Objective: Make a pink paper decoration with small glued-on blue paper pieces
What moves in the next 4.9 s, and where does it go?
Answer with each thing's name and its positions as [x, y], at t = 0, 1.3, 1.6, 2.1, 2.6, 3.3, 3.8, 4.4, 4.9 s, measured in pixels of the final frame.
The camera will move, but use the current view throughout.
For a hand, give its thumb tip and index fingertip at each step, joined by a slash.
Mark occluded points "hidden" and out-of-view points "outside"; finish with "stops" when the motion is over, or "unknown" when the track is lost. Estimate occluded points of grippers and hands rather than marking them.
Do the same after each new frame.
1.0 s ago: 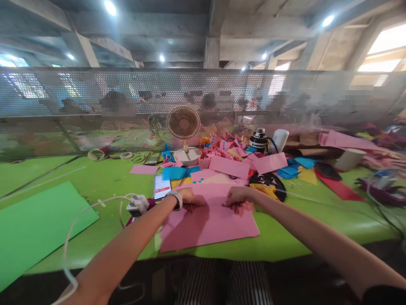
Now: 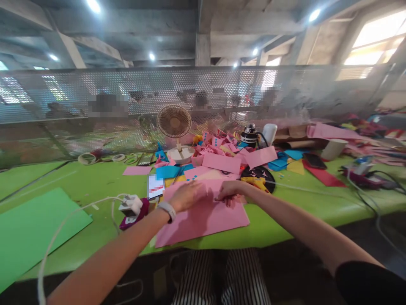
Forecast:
folded pink paper sheet: [204, 191] [198, 188] [197, 188] [199, 189] [196, 189] [196, 178] [195, 186] [197, 188] [198, 190]
left hand: [204, 197]/[203, 186] [209, 211]/[210, 193] [209, 212]/[210, 193] [210, 211]/[211, 190] [205, 198]/[200, 209] [191, 182]/[193, 187] [191, 182]/[190, 186] [192, 182]/[191, 186] [193, 184]/[195, 186]
right hand: [216, 202]/[223, 203] [232, 193]/[238, 199] [234, 194]/[240, 198] [233, 194]/[236, 194] [214, 193]/[214, 188] [202, 189]/[205, 193] [205, 198]/[190, 196] [202, 202]/[191, 202] [199, 206]/[193, 206]

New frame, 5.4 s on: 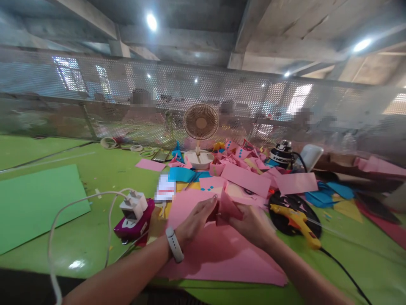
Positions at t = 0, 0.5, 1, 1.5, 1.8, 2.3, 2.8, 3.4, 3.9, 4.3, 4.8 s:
folded pink paper sheet: [226, 203] [216, 190] stops
right hand: [224, 216]/[221, 221] [245, 192]/[254, 177] [235, 196]/[230, 192] [235, 196]/[230, 196] [234, 197]/[230, 196] [239, 192]/[232, 194] [243, 191]/[235, 196] [241, 191]/[236, 196] [241, 191]/[235, 195] [250, 185]/[241, 188] [235, 194]/[233, 195]

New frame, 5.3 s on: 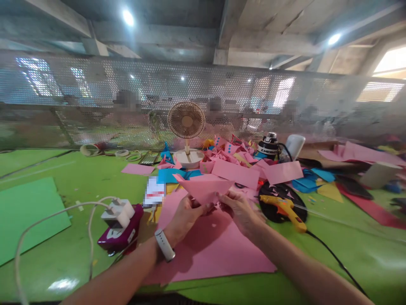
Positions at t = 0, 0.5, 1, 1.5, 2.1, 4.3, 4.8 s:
folded pink paper sheet: [206, 187] [206, 188] [205, 189] [209, 183] [207, 198] [212, 200] [214, 201]
pink rectangular paper strip: [236, 173] [236, 173] [236, 173] [236, 173] [236, 173] hidden [256, 156]
left hand: [213, 204]/[210, 196] [215, 205]/[211, 201] [214, 206]/[209, 196] [208, 202]/[202, 187] [202, 196]/[202, 194] [203, 199]/[205, 201] [203, 199]/[206, 201]
right hand: [220, 195]/[222, 199] [214, 203]/[216, 206] [239, 178]/[235, 183] [227, 190]/[227, 194] [233, 204]/[218, 195] unknown

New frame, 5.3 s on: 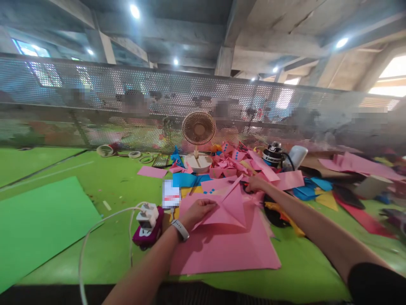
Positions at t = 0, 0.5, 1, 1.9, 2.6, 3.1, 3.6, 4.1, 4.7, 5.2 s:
folded pink paper sheet: [225, 206] [225, 204] [227, 204] [228, 195] [222, 190] [202, 183] [206, 184] stops
black-handled scissors: [247, 186] [259, 198] [253, 195] [253, 187] [244, 188] [231, 207] stops
left hand: [218, 206]/[220, 206] [218, 204]/[220, 205] [218, 203]/[219, 203] [216, 201]/[221, 199] [222, 201]/[221, 210] [206, 190]/[206, 197] [211, 193]/[210, 203] [212, 192]/[209, 203] stops
right hand: [242, 184]/[243, 181] [263, 203]/[267, 207] [247, 192]/[250, 196] [245, 198]/[250, 193] [239, 199]/[242, 197] [232, 217]/[236, 224] stops

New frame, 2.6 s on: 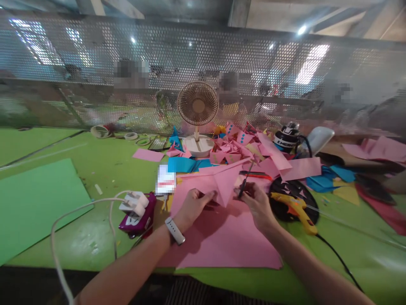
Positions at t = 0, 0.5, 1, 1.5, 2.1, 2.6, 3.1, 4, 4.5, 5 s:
folded pink paper sheet: [219, 180] [195, 171] [200, 172] [200, 171] [201, 171] [200, 172] [200, 170] [200, 170] [203, 172] [204, 172]
black-handled scissors: [244, 182] [225, 205] stops
left hand: [217, 192]/[217, 202] [200, 179]/[200, 186] [205, 183]/[204, 194] [206, 182]/[202, 194] [206, 183]/[203, 192] [204, 182]/[203, 190] [200, 180]/[195, 187] [198, 180]/[197, 188] [202, 181]/[200, 191] [202, 182]/[202, 192]
right hand: [238, 191]/[242, 188] [228, 212]/[232, 219] [227, 213]/[233, 221] [228, 214]/[233, 221] [227, 213]/[233, 221] [227, 212]/[234, 220] stops

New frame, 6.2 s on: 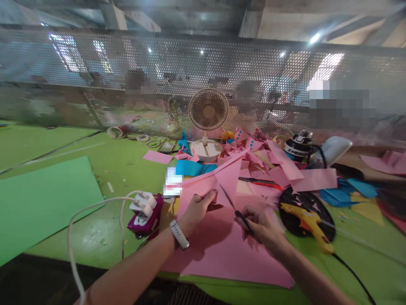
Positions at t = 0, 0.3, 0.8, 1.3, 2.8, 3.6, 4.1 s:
folded pink paper sheet: [216, 180] [216, 181] [219, 183] [220, 184] [222, 187] [219, 191] [226, 202]
black-handled scissors: [235, 210] [235, 211] [236, 210] [236, 209] [237, 208] [252, 198] hidden
left hand: [218, 191]/[212, 204] [217, 192]/[214, 203] [220, 195]/[216, 208] [221, 198]/[218, 210] [223, 198]/[221, 211] [218, 194]/[216, 199] [227, 200]/[222, 203]
right hand: [234, 217]/[242, 224] [234, 217]/[243, 225] [235, 217]/[242, 224] [236, 217]/[242, 224] [237, 214]/[243, 219] [256, 204]/[260, 209] [252, 211]/[241, 202]

